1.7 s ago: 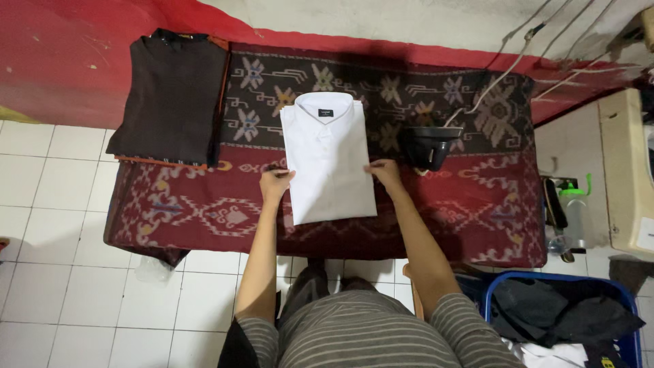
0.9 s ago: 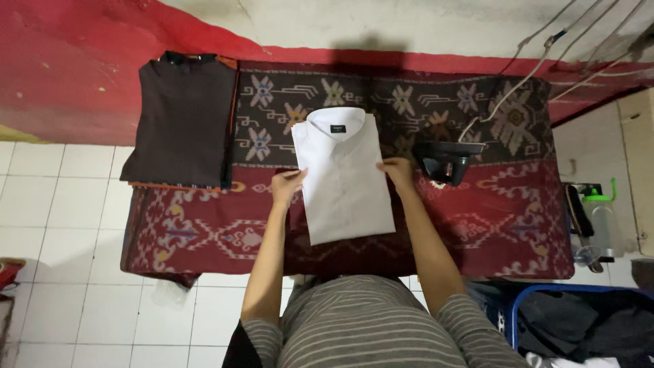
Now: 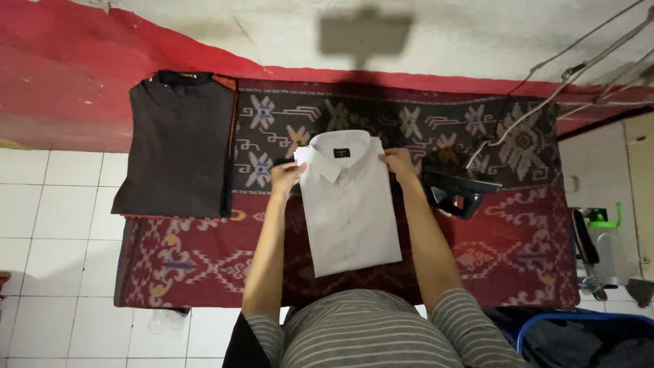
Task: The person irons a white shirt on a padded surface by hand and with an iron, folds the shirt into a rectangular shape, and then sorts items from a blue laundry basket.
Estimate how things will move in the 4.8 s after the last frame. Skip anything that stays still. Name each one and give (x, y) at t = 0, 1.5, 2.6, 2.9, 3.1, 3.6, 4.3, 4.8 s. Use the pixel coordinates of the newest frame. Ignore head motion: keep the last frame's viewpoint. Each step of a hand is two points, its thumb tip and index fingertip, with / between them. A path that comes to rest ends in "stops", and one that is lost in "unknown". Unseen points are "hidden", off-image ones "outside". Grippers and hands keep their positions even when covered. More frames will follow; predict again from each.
black clothes iron: (460, 194) (460, 194) (460, 194) (460, 194) (464, 196) (402, 232) (396, 173) (420, 197)
left hand: (306, 163)/(302, 162) (310, 197)/(306, 197) (313, 241)/(309, 241) (314, 246)/(307, 243) (316, 257)/(307, 248) (327, 222)/(320, 206) stops
right hand: (378, 154)/(378, 152) (386, 197)/(391, 193) (394, 236)/(394, 233) (407, 228)/(411, 221) (445, 204)/(469, 198) (403, 213)/(415, 209) (394, 156)/(405, 160) (420, 179)/(431, 182)

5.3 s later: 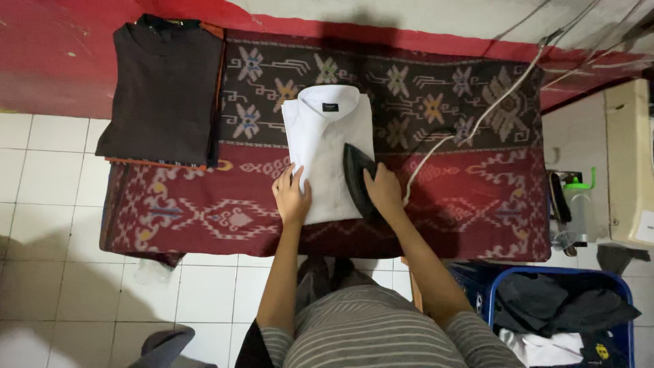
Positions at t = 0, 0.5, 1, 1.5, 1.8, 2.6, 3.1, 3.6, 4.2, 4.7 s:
black clothes iron: (364, 181) (357, 189) (380, 167) (311, 176) (301, 150) (301, 159) (299, 195) (411, 134) (417, 163) (433, 160)
left hand: (306, 182)/(301, 168) (306, 181)/(302, 168) (263, 193)/(258, 180) (246, 197)/(242, 188) (246, 198)/(243, 189) (246, 200)/(242, 190) (243, 199)/(239, 189) (244, 198)/(240, 188) (257, 201)/(255, 196) (307, 205)/(296, 208)
right hand: (365, 171)/(378, 174) (357, 173)/(368, 174) (381, 146)/(392, 154) (304, 158)/(316, 157) (294, 132)/(306, 133) (290, 136)/(301, 139) (291, 177)/(302, 176) (404, 150)/(412, 153) (408, 177)/(423, 175) (371, 191)/(377, 194)

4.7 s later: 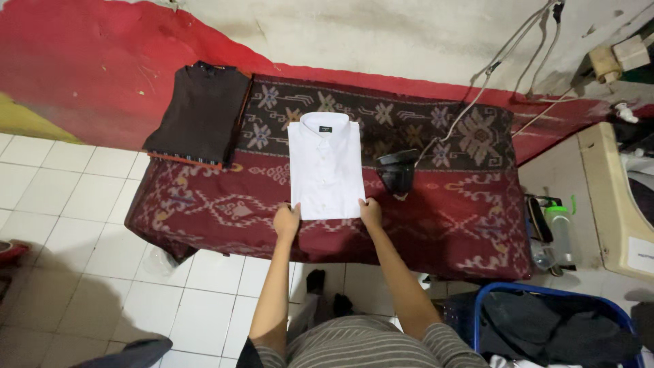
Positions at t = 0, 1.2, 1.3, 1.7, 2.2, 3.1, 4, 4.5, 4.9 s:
folded white shirt: (326, 168) (295, 134) (281, 115) (219, 65) (234, 112) (237, 123) (237, 123) hidden hidden
left hand: (300, 202)/(291, 206) (245, 118)/(254, 122) (228, 100)/(237, 103) (153, 80)/(159, 72) (174, 122)/(176, 128) (172, 121)/(172, 121) (419, 215)/(422, 211) (522, 358)/(525, 353) outside
right hand: (356, 195)/(362, 199) (328, 110)/(323, 108) (310, 91)/(304, 88) (235, 87)/(235, 77) (249, 132)/(247, 136) (254, 141)/(249, 143) (444, 234)/(437, 234) outside outside

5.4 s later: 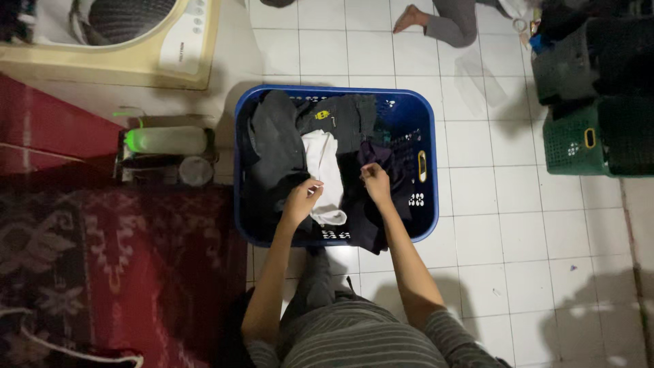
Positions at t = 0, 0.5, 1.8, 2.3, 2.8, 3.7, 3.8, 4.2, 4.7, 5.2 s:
dark purple garment: (388, 169) (382, 180) (351, 166) (205, 175) stops
crumpled white garment: (324, 176) (324, 176) (278, 194) (271, 192) (272, 199) (208, 125) (197, 112) (205, 152) (175, 89) (175, 89)
black garment: (350, 199) (350, 199) (308, 200) (300, 195) (304, 205) (255, 107) (262, 88) (238, 74) (229, 51) (258, 107)
left hand: (322, 190)/(321, 185) (338, 180)/(337, 174) (290, 180)/(269, 168) (276, 172)/(267, 168) (277, 177)/(272, 175) (272, 63)/(268, 60) (269, 40)/(263, 33) (220, 17)/(227, 9) (264, 24)/(276, 10) (283, 5)/outside
right hand: (363, 168)/(362, 168) (354, 186)/(367, 174) (398, 142)/(395, 132) (325, 159)/(324, 148) (312, 177)/(314, 163) (304, 96)/(305, 54) (297, 93)/(294, 71) (319, 33)/(309, 12) outside (326, 6)/outside

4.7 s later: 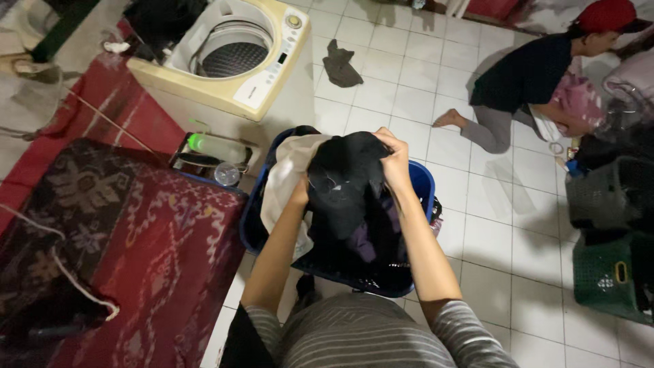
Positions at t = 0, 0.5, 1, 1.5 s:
black garment: (347, 184) (374, 213) (366, 224) (382, 205)
left hand: (334, 166)/(343, 159) (360, 161)/(376, 149) (360, 179)/(369, 162) (392, 148)/(394, 138)
right hand: (369, 151)/(365, 139) (386, 165)/(382, 153) (397, 188)/(391, 184) (389, 171)/(404, 135)

